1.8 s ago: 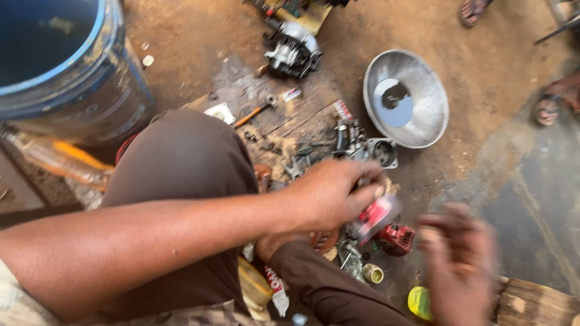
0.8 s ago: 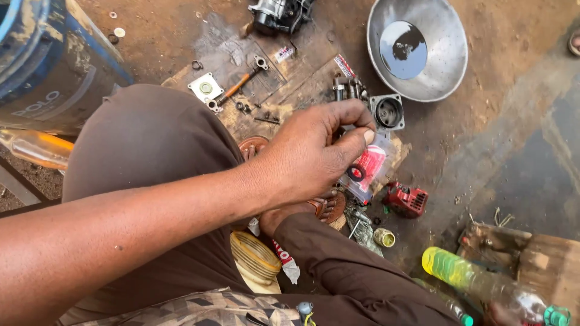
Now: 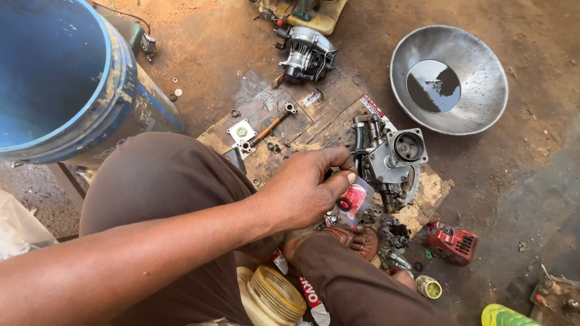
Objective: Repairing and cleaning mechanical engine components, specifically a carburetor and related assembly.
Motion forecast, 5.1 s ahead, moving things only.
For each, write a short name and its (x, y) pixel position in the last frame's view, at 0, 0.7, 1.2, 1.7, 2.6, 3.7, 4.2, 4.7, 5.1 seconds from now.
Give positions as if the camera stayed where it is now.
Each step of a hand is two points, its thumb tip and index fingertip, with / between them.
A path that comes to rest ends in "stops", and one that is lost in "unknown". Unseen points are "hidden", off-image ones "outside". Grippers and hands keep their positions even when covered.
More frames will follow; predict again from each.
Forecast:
small clear plastic packet with red label: (353, 199) (328, 194) (338, 196) (333, 192) stops
metal T-shaped socket wrench: hidden (459, 255) (394, 206) (353, 185) (357, 187) (347, 192) (317, 225) (362, 196) (345, 198)
left hand: (352, 178)/(348, 177) (327, 180)/(323, 179) (336, 173)/(329, 177) (332, 174)/(334, 181) (333, 171)/(328, 171) (335, 169)/(330, 167) (336, 169)/(333, 170) (338, 174)/(334, 181) (337, 173)/(333, 173)
right hand: (348, 289)/(345, 283) (457, 265)/(454, 253) (387, 210)/(381, 202) (348, 186)/(346, 178) (347, 184)/(345, 180) (340, 188)/(340, 181) (322, 226)/(319, 211) (364, 180)/(351, 192) (342, 176)/(338, 186)

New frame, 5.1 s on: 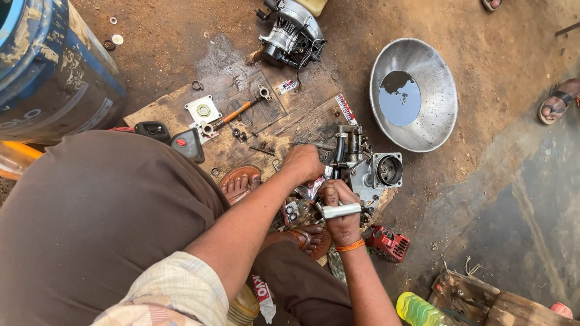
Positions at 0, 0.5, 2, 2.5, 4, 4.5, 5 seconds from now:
small clear plastic packet with red label: (315, 186) hidden (360, 219) (351, 200) (363, 194) (364, 197) (360, 212)
metal T-shaped socket wrench: (340, 210) (317, 222) (292, 232) (292, 232) hidden hidden hidden
left hand: (319, 169)/(313, 167) (319, 169)/(315, 164) (353, 201)/(350, 196) (349, 185)/(348, 188) (349, 170)/(345, 172) (346, 190)/(343, 182) (343, 211)/(344, 195)
right hand: (335, 183)/(325, 189) (307, 202)/(315, 206) (351, 220)/(355, 210) (352, 207)/(351, 202) (359, 206)/(365, 190) (359, 207)/(361, 195) (361, 212)/(363, 201)

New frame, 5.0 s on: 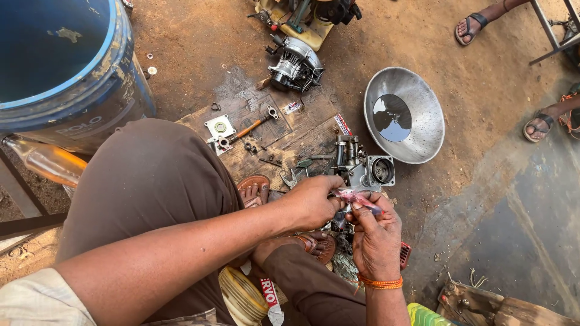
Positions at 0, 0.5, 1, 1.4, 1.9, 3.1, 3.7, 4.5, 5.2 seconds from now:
small clear plastic packet with red label: (357, 199) (361, 199) (357, 198) (353, 207) (357, 192) (283, 160) stops
black rubber seal ring: hidden (362, 193) (357, 194) (358, 202) (366, 209) (372, 210) (353, 205) (356, 206) (385, 207)
left hand: (344, 204)/(344, 192) (355, 201)/(354, 205) (345, 197)/(346, 190) (342, 207)/(345, 201) (345, 194)/(344, 192) (354, 191)/(356, 202) (352, 190)/(354, 207) (358, 191)/(356, 207) (363, 186)/(364, 200)
right hand: (359, 203)/(360, 195) (362, 202)/(361, 183) (353, 201)/(375, 184) (361, 208)/(362, 191) (356, 216)/(368, 210) (365, 214)/(368, 200) (358, 209)/(361, 204) (359, 215)/(360, 205) (388, 215)/(388, 196)

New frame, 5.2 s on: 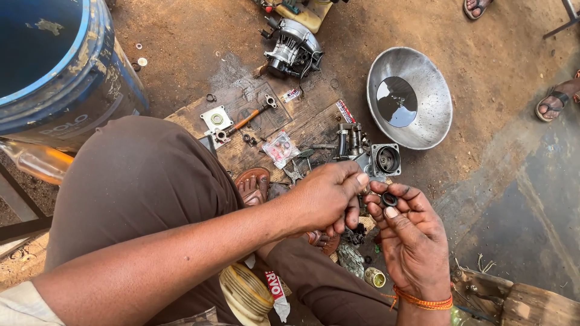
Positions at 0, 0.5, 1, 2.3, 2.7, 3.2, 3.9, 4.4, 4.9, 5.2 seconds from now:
black rubber seal ring: (389, 199) (373, 207) (361, 198) (365, 198) (388, 207) (375, 217) (363, 233) (374, 216) (377, 212) (487, 218)
left hand: (366, 178)/(367, 193) (368, 191)/(367, 210) (359, 185)/(360, 207) (364, 212)/(354, 193) (391, 216)/(371, 206) (377, 230)/(358, 219) (361, 248)/(351, 228) (375, 222)/(367, 214) (373, 197)/(375, 214) (414, 167)/(388, 177)
right hand: (392, 208)/(392, 187) (380, 213)/(390, 206) (366, 206)/(371, 198) (371, 204)/(376, 190) (402, 209)/(396, 203) (385, 216)/(379, 212) (371, 225)/(367, 219) (379, 226)/(375, 208) (373, 229)/(386, 204) (463, 225)/(484, 207)

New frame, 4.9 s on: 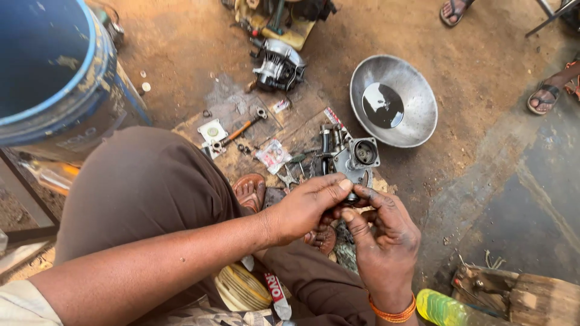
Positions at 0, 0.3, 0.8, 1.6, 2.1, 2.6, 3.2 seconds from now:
black rubber seal ring: (352, 197) (451, 192) (395, 217) hidden hidden hidden hidden
metal pump assembly with black hose: (350, 160) (350, 160) (346, 171) (413, 175) (393, 296) outside (371, 313)
left hand: (346, 184)/(353, 201) (384, 155)/(365, 168) (373, 169)/(374, 140) (440, 142)/(417, 113) (421, 261)/(393, 225) (418, 315)/(379, 267) outside
right hand: (347, 211)/(357, 188) (430, 201)/(447, 182) (389, 220)/(397, 211) (444, 239)/(465, 227) outside outside outside

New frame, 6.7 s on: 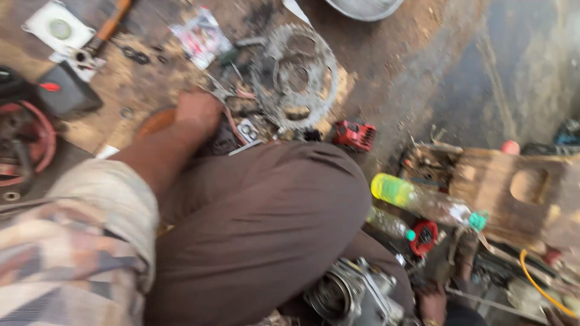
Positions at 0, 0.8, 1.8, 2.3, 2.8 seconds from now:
metal pump assembly with black hose: (358, 297) (358, 297) (356, 281) (364, 316) (364, 316)
small screwdriver with yellowish handle: hidden outside outside (456, 324) (449, 319)
left hand: (211, 112)/(211, 111) outside/(527, 304) outside/(448, 325) (436, 288)/(442, 271) (441, 283)/(462, 241)
right hand: (449, 318)/(443, 309) outside outside outside outside

